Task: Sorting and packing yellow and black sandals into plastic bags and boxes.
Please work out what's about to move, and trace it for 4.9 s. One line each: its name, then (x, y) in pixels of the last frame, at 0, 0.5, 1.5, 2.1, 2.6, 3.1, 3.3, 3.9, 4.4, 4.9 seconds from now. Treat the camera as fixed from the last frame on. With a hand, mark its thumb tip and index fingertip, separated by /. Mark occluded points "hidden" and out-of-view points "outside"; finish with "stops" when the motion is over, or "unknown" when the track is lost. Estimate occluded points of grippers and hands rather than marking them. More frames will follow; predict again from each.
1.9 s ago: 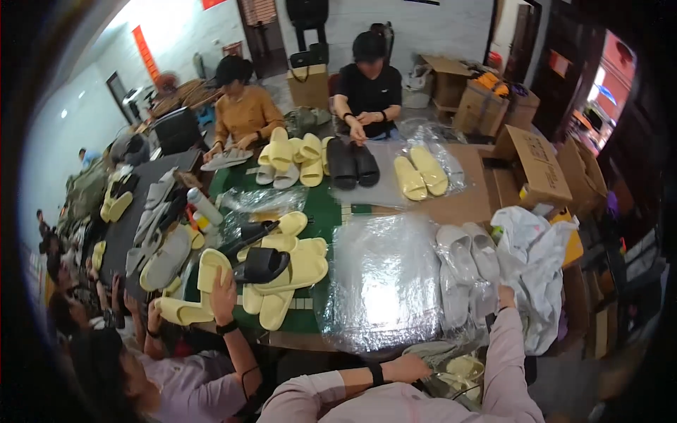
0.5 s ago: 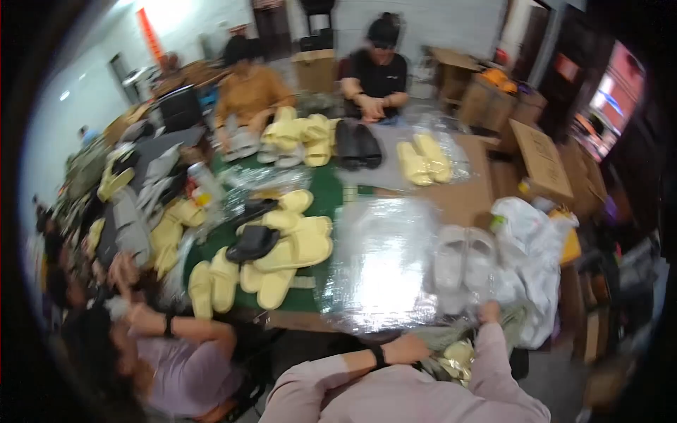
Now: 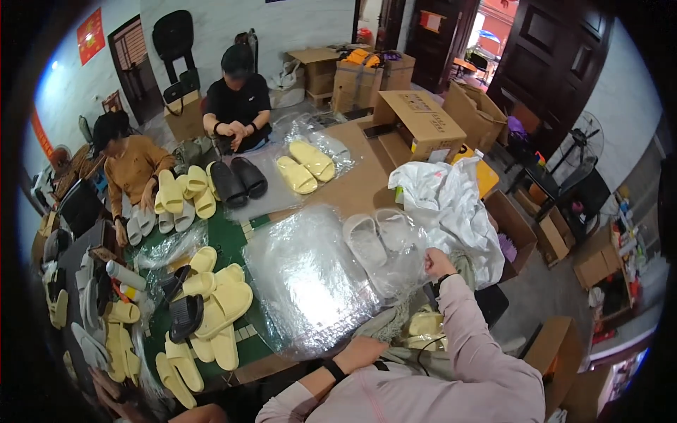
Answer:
grey sandals in clear plastic bag: (385, 250) (429, 247) (453, 315) (449, 349) (439, 353) (436, 344) (451, 335) (427, 342) (442, 330) (442, 330)
green woven sack: (413, 323) (432, 338) (466, 345) (465, 334) (466, 332) (463, 324) (465, 326) (455, 319) (431, 313) (426, 316)
left hand: (378, 353)/(382, 349) (363, 346)/(363, 341) (384, 369)/(384, 364) (389, 371)/(394, 366) (394, 381)/(399, 378) (395, 372)/(401, 367) (399, 374)/(404, 369) (405, 357)/(409, 350) (397, 356)/(400, 344) (384, 355)/(379, 337)
right hand: (427, 251)/(428, 253) (456, 230)/(457, 230) (438, 346)/(440, 348) (445, 391)/(443, 390) (407, 388)/(408, 387) (410, 384)/(411, 387) (441, 329)/(438, 323) (414, 330)/(420, 331) (459, 266)/(458, 258) (452, 255)/(455, 252)

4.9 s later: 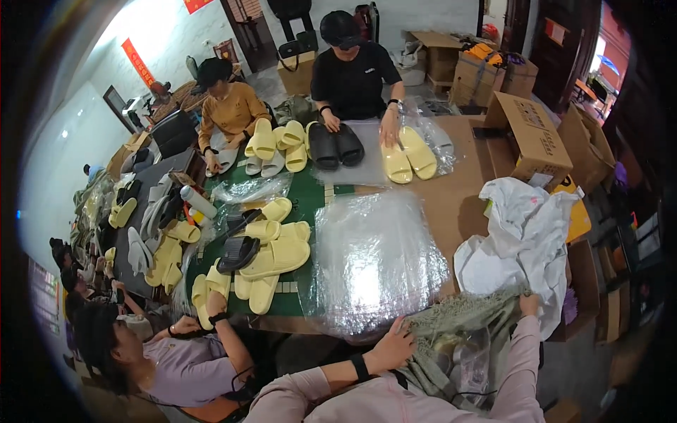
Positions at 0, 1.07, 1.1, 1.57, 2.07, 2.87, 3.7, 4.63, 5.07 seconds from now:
green woven sack: (460, 349) (456, 347) (459, 347) (426, 346) (426, 346) (426, 346) (426, 346) (506, 392) (469, 379)
yellow sandal: (262, 292) (262, 292) (262, 292) (270, 275) (281, 278) (297, 253) (299, 264) stops
left hand: (404, 364)/(411, 345) (351, 307)/(344, 296) (343, 305)/(335, 293) (281, 287)/(263, 285) (274, 281)/(267, 282) (317, 272)/(307, 268) (358, 327)/(360, 308) (406, 329)/(405, 327) (404, 334)/(406, 328)
right hand: (524, 296)/(529, 295) (538, 306)/(541, 307) (540, 305)/(543, 307) (481, 282)/(485, 272) (378, 318)/(381, 308) (402, 348)/(407, 336) (389, 320)/(389, 301) (406, 340)/(414, 337) outside

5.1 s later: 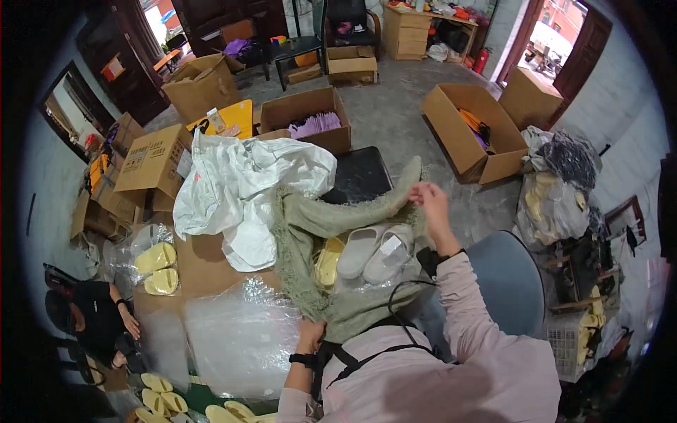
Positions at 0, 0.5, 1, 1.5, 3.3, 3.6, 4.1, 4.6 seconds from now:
green woven sack: (349, 259) (343, 262) (328, 270) (322, 280) (283, 196) stops
left hand: (321, 321)/(317, 318) (304, 323)/(309, 316) (325, 314)/(323, 309) (319, 316)/(314, 295) (405, 374)/(405, 372) (424, 356)/(424, 351) (431, 356)/(430, 347) (444, 383)/(437, 361)
right hand: (414, 186)/(409, 190) (437, 154)/(434, 157) (430, 256)/(417, 244) (451, 226)/(452, 216) (350, 253)/(342, 251) (335, 300)/(328, 292) (323, 361)/(320, 354) (349, 417)/(356, 414)

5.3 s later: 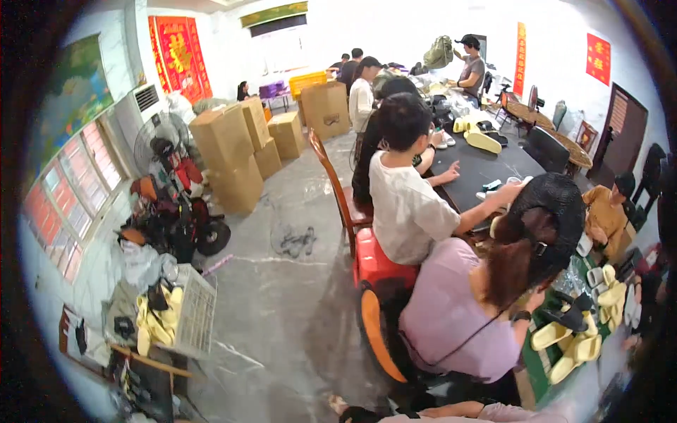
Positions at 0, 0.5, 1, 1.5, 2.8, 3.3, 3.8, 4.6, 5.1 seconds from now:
left hand: (349, 419)/(354, 415) (284, 389)/(290, 388) (256, 382)/(259, 381) (246, 405)/(246, 408) unknown
right hand: (430, 413)/(422, 407) (345, 409)/(349, 406) (281, 381)/(306, 380) (260, 365)/(266, 364) unknown

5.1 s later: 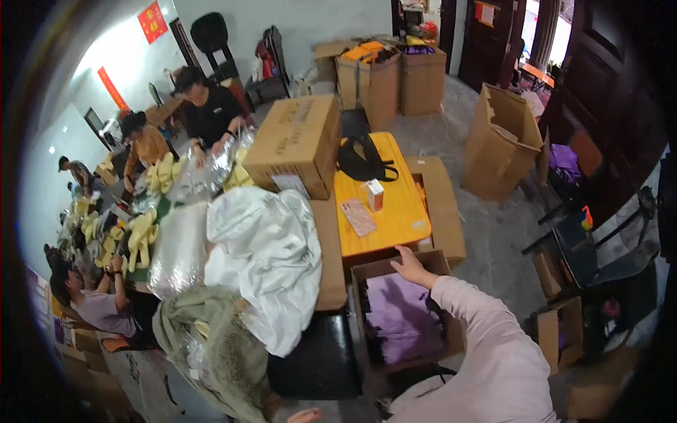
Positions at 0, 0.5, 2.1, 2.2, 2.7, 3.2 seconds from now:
small drink carton with straw: (374, 195) (374, 195) (342, 219) (360, 200) (476, 191) (537, 178)
left hand: outside/(318, 421) (397, 412)/(400, 406) (344, 218)/(326, 221) (364, 202)/(347, 202) (475, 201)/(465, 199) (378, 204)/(365, 194)
right hand: (392, 262)/(396, 246) (417, 349)/(413, 343) (522, 254)/(518, 254) (524, 243)/(520, 242) (490, 220)/(484, 192) (535, 189)/(516, 183)

